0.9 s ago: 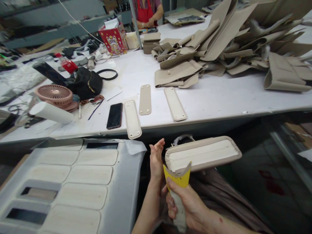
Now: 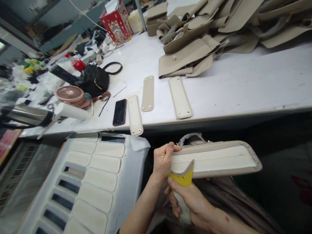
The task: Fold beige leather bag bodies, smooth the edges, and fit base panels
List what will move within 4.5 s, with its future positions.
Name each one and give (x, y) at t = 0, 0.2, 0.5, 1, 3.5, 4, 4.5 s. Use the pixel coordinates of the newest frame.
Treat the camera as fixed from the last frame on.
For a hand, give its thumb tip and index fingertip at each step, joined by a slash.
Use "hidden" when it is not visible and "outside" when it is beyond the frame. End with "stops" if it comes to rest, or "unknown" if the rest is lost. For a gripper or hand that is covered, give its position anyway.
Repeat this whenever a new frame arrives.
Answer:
yellow scraper with wrapped handle: (182, 187) (185, 187) (189, 192) (257, 85) (257, 90) stops
beige leather bag body: (214, 160) (216, 160) (219, 163) (215, 167) (202, 161) stops
beige base panel with taped studs: hidden hidden hidden hidden hidden (218, 203) (214, 192)
left hand: (171, 143)/(180, 151) (175, 142)/(177, 152) (177, 137)/(176, 150) (171, 176)/(163, 154) unknown
right hand: (168, 178)/(165, 193) (171, 176)/(169, 191) (180, 183)/(176, 192) (250, 91)/(256, 87) unknown

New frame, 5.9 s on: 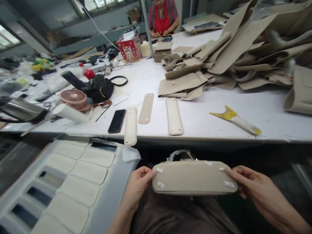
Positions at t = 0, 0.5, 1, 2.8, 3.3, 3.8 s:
beige leather bag body: (194, 177) (195, 176) (193, 176) (194, 176) (195, 175) (186, 176)
beige base panel with taped studs: (195, 177) (196, 177) (195, 177) (195, 177) (196, 176) (187, 178)

